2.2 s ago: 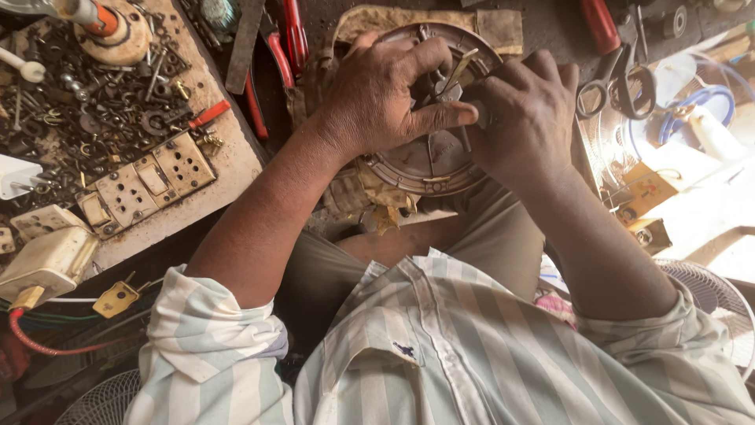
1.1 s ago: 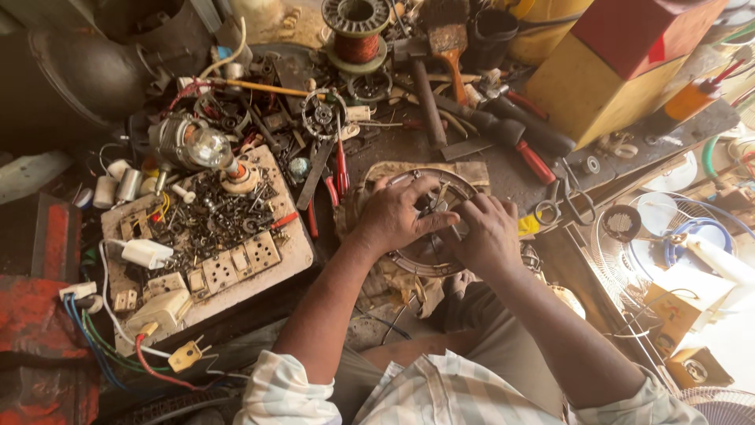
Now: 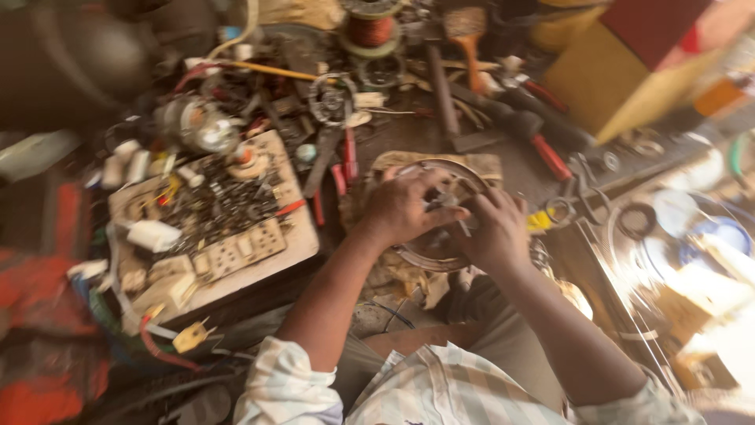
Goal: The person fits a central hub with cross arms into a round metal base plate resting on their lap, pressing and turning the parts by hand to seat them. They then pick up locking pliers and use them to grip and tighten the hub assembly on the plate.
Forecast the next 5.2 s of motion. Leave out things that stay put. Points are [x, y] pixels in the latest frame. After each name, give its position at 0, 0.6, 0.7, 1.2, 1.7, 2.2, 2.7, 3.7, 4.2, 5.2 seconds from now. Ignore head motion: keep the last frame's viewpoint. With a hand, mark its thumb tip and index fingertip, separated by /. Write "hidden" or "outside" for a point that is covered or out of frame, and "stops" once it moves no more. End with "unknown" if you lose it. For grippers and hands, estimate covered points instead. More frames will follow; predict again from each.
wooden-handled hammer: [440, 85] [440, 85] [440, 85] [429, 64] [466, 65] [468, 60] [466, 83] stops
left hand: [467, 220]/[449, 176] [423, 220]/[384, 164] [423, 247]/[385, 186] [430, 267]/[400, 216] [431, 262]/[401, 219] [429, 257]/[400, 220] [429, 252]/[401, 218] [428, 250]/[402, 217] [416, 239]/[401, 215] [389, 223]/[375, 204]
right hand: [451, 224]/[465, 207] [485, 184]/[485, 163] [481, 154]/[479, 134] [407, 80]/[407, 67] [439, 86]/[447, 78] [445, 90]/[451, 80] [414, 104]/[438, 87] outside [636, 53]/[641, 38] [507, 326]/[526, 270]

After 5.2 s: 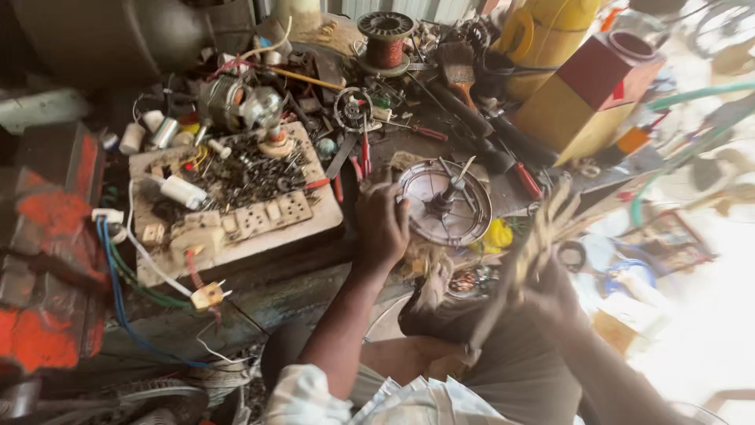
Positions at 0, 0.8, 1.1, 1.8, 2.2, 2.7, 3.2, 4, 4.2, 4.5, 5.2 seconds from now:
locking pliers: [528, 254] [514, 252] [516, 245] [518, 242] [523, 250] [500, 264] [491, 272] [469, 292] [479, 289] [477, 293] [487, 284]
left hand: [413, 195]/[402, 179] [530, 233]/[536, 229] [528, 230]/[525, 215] [491, 236]/[496, 225] [500, 232]/[504, 216] [495, 244]/[503, 230] [490, 254]/[495, 238] [453, 284]/[455, 278] [464, 283]/[467, 274] [466, 289]/[468, 279] [485, 278]/[483, 271]
right hand: [509, 285]/[518, 247] [513, 318]/[540, 245] [550, 281]/[549, 243] [596, 295]/[621, 266] [604, 306]/[617, 287] [578, 296]/[562, 293] [576, 310]/[559, 327] [569, 174]/[576, 161] [571, 179]/[575, 161] [562, 175]/[554, 163] [574, 293]/[554, 229]

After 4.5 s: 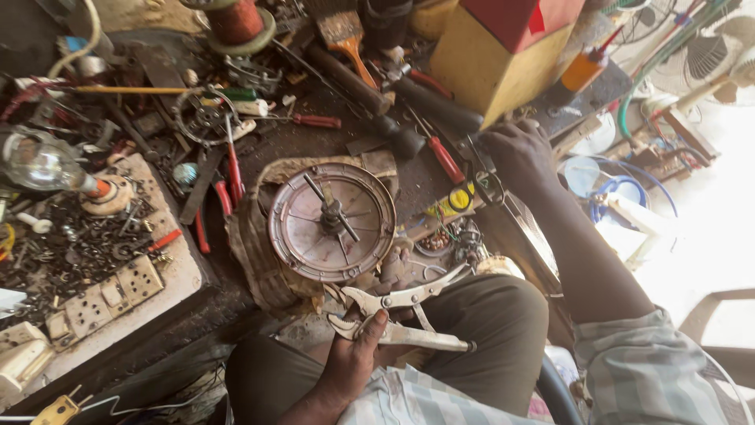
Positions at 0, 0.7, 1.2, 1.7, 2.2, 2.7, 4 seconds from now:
locking pliers: [396, 314] [402, 308] [445, 277] [455, 251] [470, 227] [447, 213] [436, 220]
left hand: [380, 315]/[389, 295] [395, 303]/[399, 289] [435, 272]/[443, 250] [442, 250]/[446, 236] [321, 254]/[309, 244] [349, 234]/[328, 209] [343, 240]/[332, 213]
right hand: [485, 143]/[473, 130] [514, 285]/[486, 210] [492, 303]/[477, 254] [498, 258]/[486, 227] [508, 229]/[500, 202] [492, 220]/[474, 187] [485, 216]/[464, 189]

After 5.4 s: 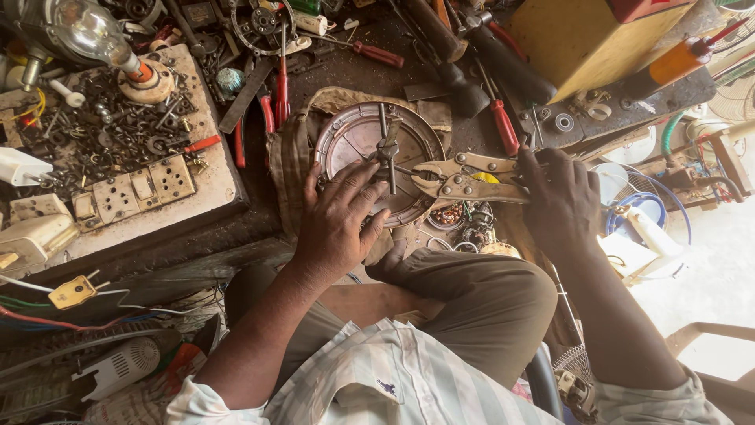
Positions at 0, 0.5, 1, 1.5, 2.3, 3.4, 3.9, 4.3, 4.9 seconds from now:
locking pliers: [474, 178] [482, 180] [452, 235] [435, 251] [474, 249] [479, 186] [472, 183] [473, 183] [481, 186]
left hand: [386, 213]/[381, 183] [396, 239]/[387, 211] [460, 247]/[484, 246] [425, 257]/[460, 256] [474, 253]/[488, 262] [490, 188]/[500, 190] [483, 183]/[493, 184] [485, 185]/[496, 189] [483, 183]/[491, 179]
right hand: [536, 192]/[522, 150] [534, 187]/[533, 149] [519, 298]/[548, 259] [554, 324]/[565, 310] [502, 308]/[549, 221] [540, 197]/[523, 163] [535, 195]/[517, 160] [530, 195]/[518, 162] [528, 209]/[541, 160]

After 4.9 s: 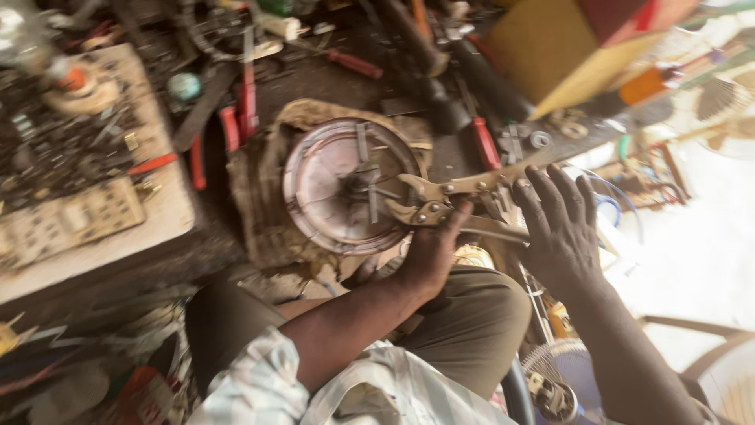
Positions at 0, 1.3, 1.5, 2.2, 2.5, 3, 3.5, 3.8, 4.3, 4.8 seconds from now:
left hand: [463, 204]/[470, 198] [468, 208]/[478, 212] [467, 207]/[477, 207] [465, 207]/[473, 209] [464, 206]/[473, 211] [477, 239]/[482, 249] [363, 222]/[334, 124] [358, 213]/[363, 101] [362, 214]/[373, 128] [366, 216]/[368, 136]
right hand: [508, 231]/[522, 184] [514, 251]/[510, 177] [515, 243]/[506, 180] [507, 216]/[498, 180] [510, 217]/[506, 188] [501, 219]/[508, 186] [488, 235]/[500, 194] [489, 238]/[501, 193] [494, 238]/[501, 191] [497, 247]/[499, 194]

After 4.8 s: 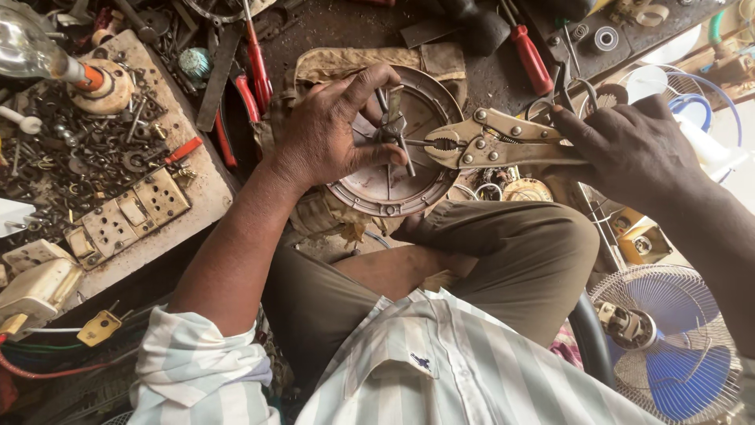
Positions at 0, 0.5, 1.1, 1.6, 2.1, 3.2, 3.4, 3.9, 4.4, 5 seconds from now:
locking pliers: [501, 142] [503, 149] [498, 154] [497, 158] [498, 157] [491, 181] [490, 178] [489, 196] [484, 206] [479, 208]
left hand: [405, 165]/[395, 73] [404, 162]/[392, 73] [398, 193]/[382, 62] [391, 177]/[375, 76] [400, 182]/[344, 49] [402, 145]/[364, 54] [399, 147]/[371, 78] [400, 149]/[378, 107] [404, 142]/[374, 101] [392, 155]/[369, 87]
right hand: [559, 176]/[557, 114] [556, 187]/[558, 116] [551, 200]/[536, 129] [543, 191]/[532, 130] [549, 197]/[537, 135] [542, 233]/[536, 167] [555, 234]/[535, 158] [531, 253]/[523, 171] [513, 266]/[518, 182] [506, 264]/[514, 188]

